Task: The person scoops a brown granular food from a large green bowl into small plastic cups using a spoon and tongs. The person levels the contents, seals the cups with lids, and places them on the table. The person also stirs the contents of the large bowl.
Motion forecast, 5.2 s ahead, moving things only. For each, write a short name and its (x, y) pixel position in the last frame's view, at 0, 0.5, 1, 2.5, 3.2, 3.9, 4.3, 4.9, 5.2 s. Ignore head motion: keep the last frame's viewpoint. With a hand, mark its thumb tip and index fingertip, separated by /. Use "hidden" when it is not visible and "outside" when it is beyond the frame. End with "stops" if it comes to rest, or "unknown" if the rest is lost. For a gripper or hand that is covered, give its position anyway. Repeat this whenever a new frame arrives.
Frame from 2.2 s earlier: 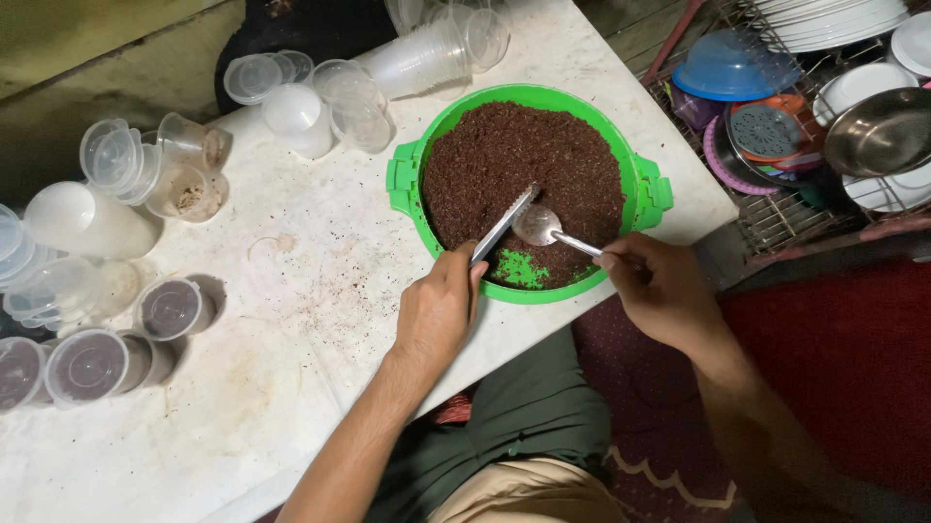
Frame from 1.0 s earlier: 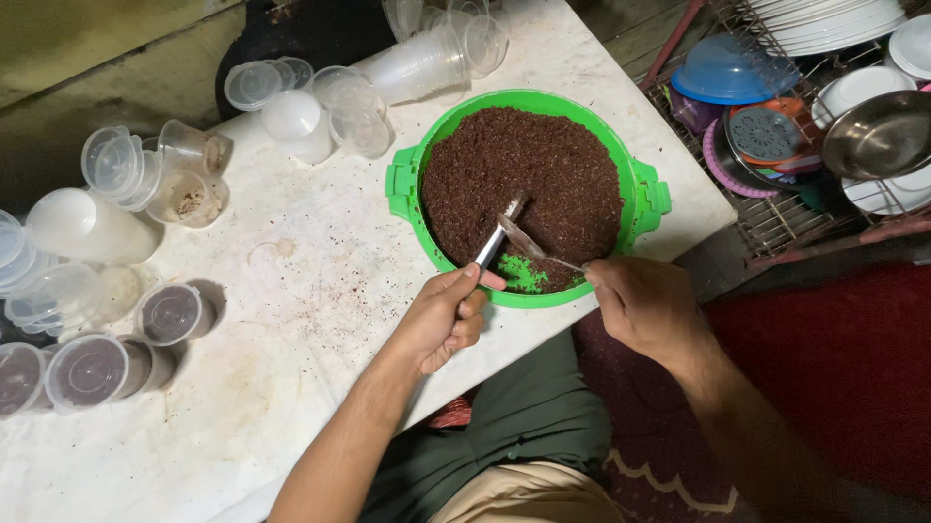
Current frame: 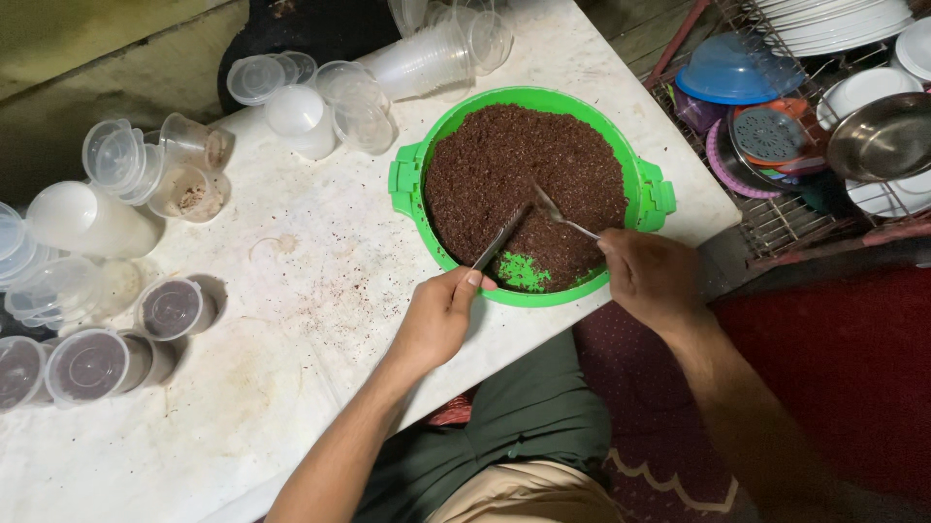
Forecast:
metal tongs: (498, 243) (492, 240) (441, 210) (452, 189) (453, 201) (447, 207) (456, 213) stops
metal spoon: (573, 225) (561, 248) (547, 268) (552, 268) (560, 225) (603, 220) (596, 272) (566, 262) (592, 258)
left hand: (472, 275)/(491, 288) (473, 272)/(465, 244) (409, 250)/(416, 224) (411, 225)/(432, 199) (418, 239)/(428, 209) (411, 242)/(415, 227) (422, 247)/(425, 231) (420, 236)/(424, 225) (421, 244)/(425, 230)
right hand: (611, 240)/(612, 261) (609, 269)/(598, 272) (595, 270)/(599, 283) (581, 256)/(591, 262) (601, 232)/(593, 214) (660, 234)/(649, 236) (633, 258)/(631, 265) (596, 241)/(597, 247) (645, 217)/(642, 233)

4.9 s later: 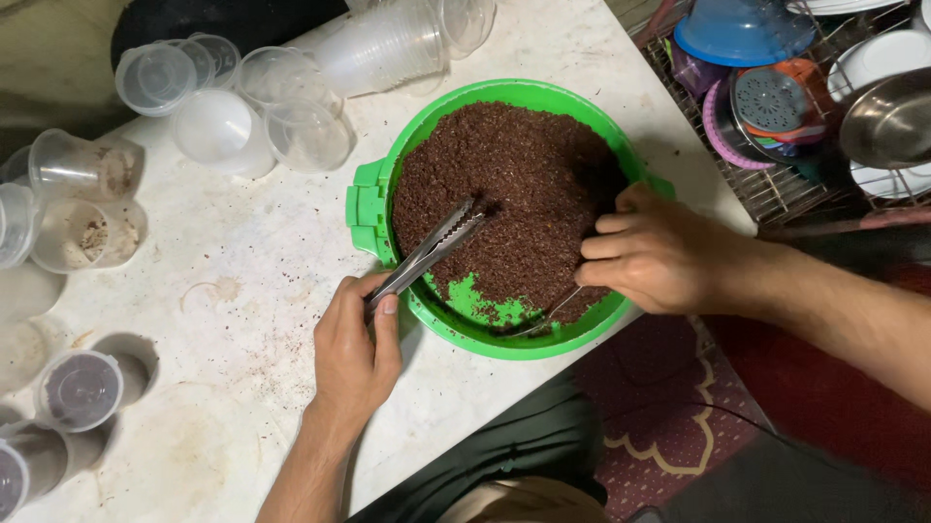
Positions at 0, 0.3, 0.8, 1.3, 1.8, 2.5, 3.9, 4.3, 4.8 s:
metal tongs: (423, 257) (425, 260) (435, 258) (433, 259) (432, 257) (435, 264) (405, 272) (385, 284) (378, 271)
metal spoon: (561, 302) (591, 297) (603, 246) (572, 293) (590, 261) (598, 233) (631, 188) (652, 189) (605, 197)
left hand: (386, 294)/(391, 277) (389, 301)/(393, 280) (397, 301)/(400, 280) (395, 300)/(398, 277) (395, 297)/(399, 279) (398, 299)/(402, 281) (384, 260)/(386, 258) (361, 277)/(358, 286) (359, 260)/(356, 274)
right hand: (597, 281)/(597, 283) (656, 253)/(651, 272) (656, 207)/(635, 221) (613, 288)/(607, 284) (649, 248)/(650, 251) (644, 233)/(618, 209) (646, 184)/(642, 173) (675, 207)/(675, 191) (624, 195)/(624, 183)

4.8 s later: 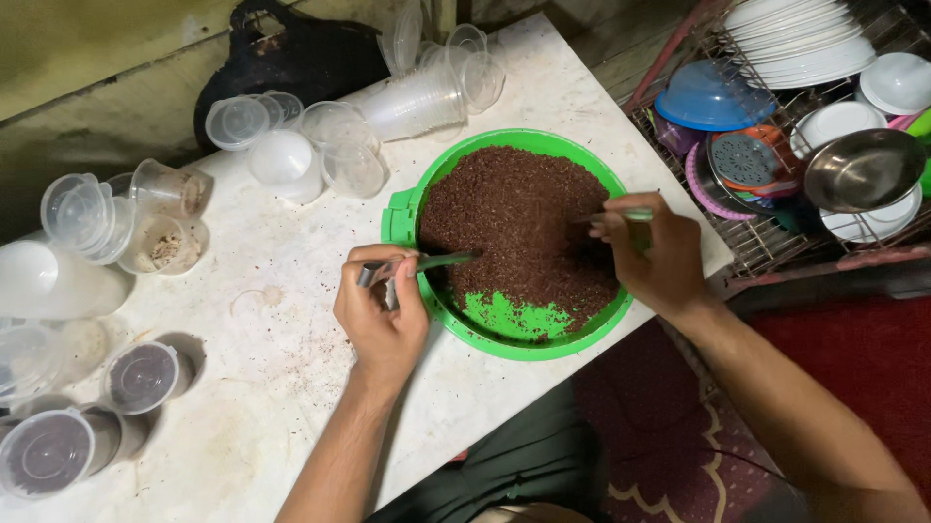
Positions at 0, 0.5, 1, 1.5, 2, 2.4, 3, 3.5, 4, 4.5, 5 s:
metal tongs: (417, 264) (421, 236) (427, 231) (454, 242) (445, 249) (442, 248) (447, 248) (439, 253) stops
metal spoon: (599, 218) (617, 221) (634, 223) (627, 232) (608, 288) (616, 261) (597, 279) (629, 252) (609, 277) (593, 237) (570, 220)
left hand: (403, 254)/(399, 266) (412, 223)/(403, 234) (427, 216)/(414, 230) (457, 226)/(443, 235) (447, 236)/(435, 246) (442, 238)/(433, 248) (448, 235)/(435, 245) (435, 242)/(426, 252) (421, 247)/(412, 257) (427, 245)/(419, 255) (428, 246)/(421, 255)
right hand: (615, 216)/(614, 206) (644, 208)/(641, 200) (660, 221)/(667, 204) (645, 224)/(638, 214) (621, 276)/(615, 279) (635, 262)/(624, 250) (617, 271)/(611, 267) (643, 249)/(634, 240) (648, 274)/(635, 270) (628, 243)/(616, 243) (594, 240)/(586, 250)

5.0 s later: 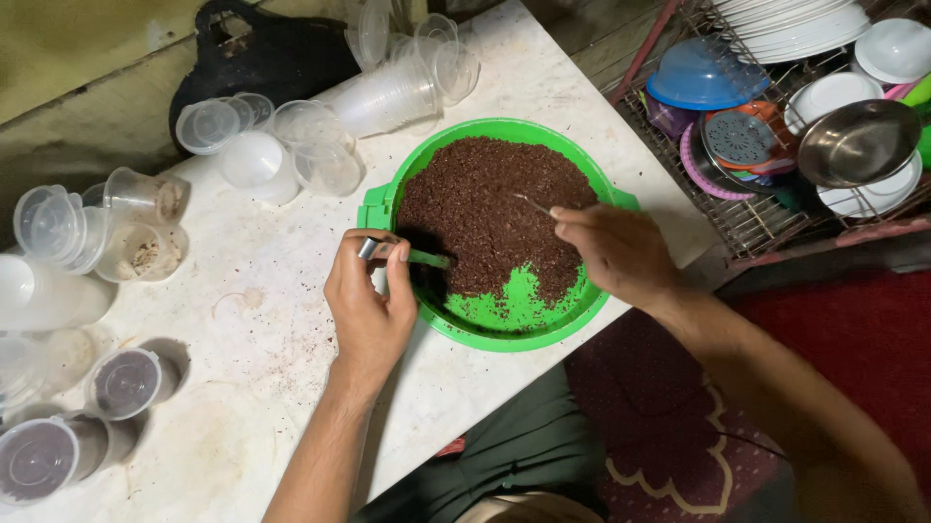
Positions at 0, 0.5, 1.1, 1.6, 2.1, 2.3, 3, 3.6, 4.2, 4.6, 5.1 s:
metal tongs: (404, 254) (385, 258) (387, 258) (401, 260) (410, 247) (421, 217) (474, 159) (480, 148) (487, 140) (477, 137) (469, 141)
metal spoon: (544, 209) (514, 271) (549, 191) (506, 212) (572, 181) (572, 202) (567, 203) (570, 204) (556, 197) (565, 191) (580, 178)
left hand: (396, 242)/(390, 251) (370, 245)/(367, 255) (372, 246)/(370, 256) (387, 249)/(384, 257) (391, 236)/(386, 242) (403, 205)/(396, 206) (476, 146)/(458, 149) (479, 127)/(462, 128) (489, 117)/(472, 121) (479, 110)/(464, 115) (458, 123)/(455, 114)
right hand: (568, 228)/(562, 238) (556, 280)/(539, 271) (586, 214)/(571, 215) (543, 216)/(531, 208) (594, 200)/(580, 209) (615, 233)/(593, 229) (609, 233)/(598, 233) (630, 229)/(630, 233) (591, 203)/(605, 224) (626, 215)/(605, 198) (642, 219)/(627, 198)

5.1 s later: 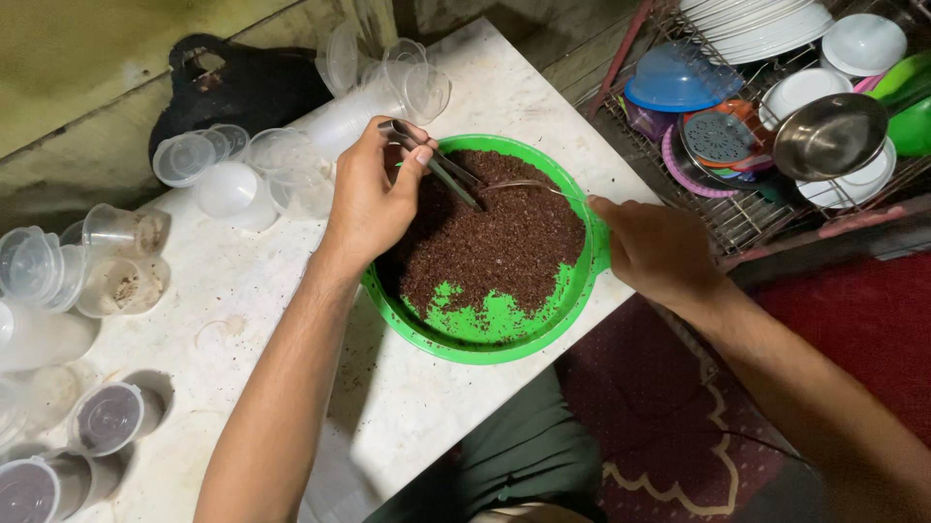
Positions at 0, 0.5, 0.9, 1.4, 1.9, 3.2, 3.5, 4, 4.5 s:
metal tongs: (435, 163) (401, 170) (460, 239) (463, 257) (445, 252) (357, 263) (356, 261) (382, 253) (388, 247)
metal spoon: (550, 190) (554, 203) (526, 228) (525, 228) (526, 234) (487, 324) (441, 302) (530, 312) (517, 252)
left hand: (423, 146)/(419, 138) (381, 155)/(375, 159) (450, 243)/(442, 255) (457, 267)/(451, 276) (430, 264)/(430, 269) (335, 269)/(334, 276) (336, 269)/(335, 276) (360, 265)/(359, 272) (368, 252)/(366, 261)
right hand: (612, 228)/(597, 207) (587, 228)/(611, 236) (592, 267)/(549, 233) (590, 266)/(554, 237) (590, 265)/(558, 248) (539, 331)/(514, 321) (494, 334)/(466, 311) (589, 315)/(562, 308) (584, 254)/(549, 244)

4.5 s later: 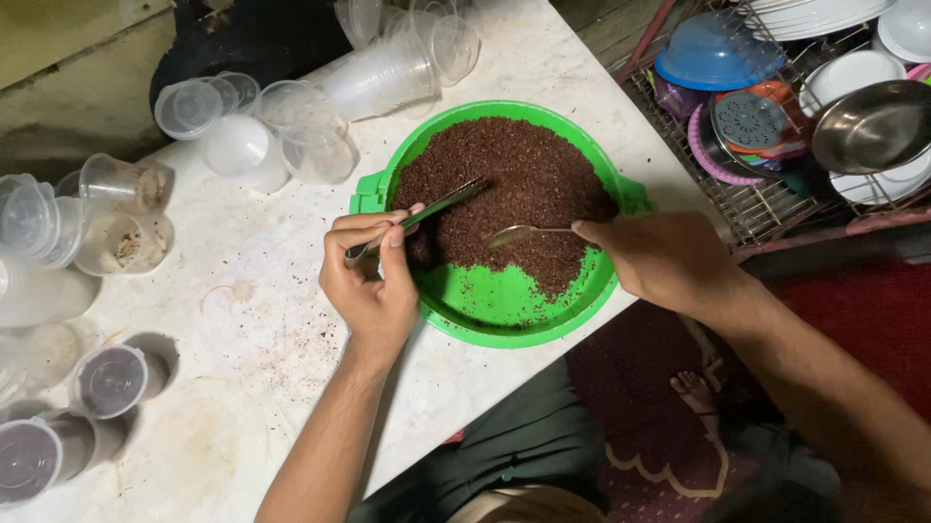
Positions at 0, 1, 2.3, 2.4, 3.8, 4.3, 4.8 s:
metal tongs: (416, 218) (402, 218) (419, 223) (419, 223) (401, 229) (377, 230) (377, 231)
metal spoon: (547, 230) (596, 189) (570, 240) (569, 231) (538, 237) (479, 267) (515, 240)
left hand: (395, 222)/(391, 231) (375, 227)/(373, 234) (400, 227)/(397, 234) (402, 229)/(397, 236) (384, 232)/(380, 242) (353, 233)/(349, 244) (350, 237)/(349, 246)
right hand: (620, 236)/(583, 223) (678, 211)/(637, 193) (632, 242)/(598, 236) (629, 234)/(600, 227) (593, 243)/(570, 234) (521, 276)/(503, 267) (564, 247)/(543, 234)

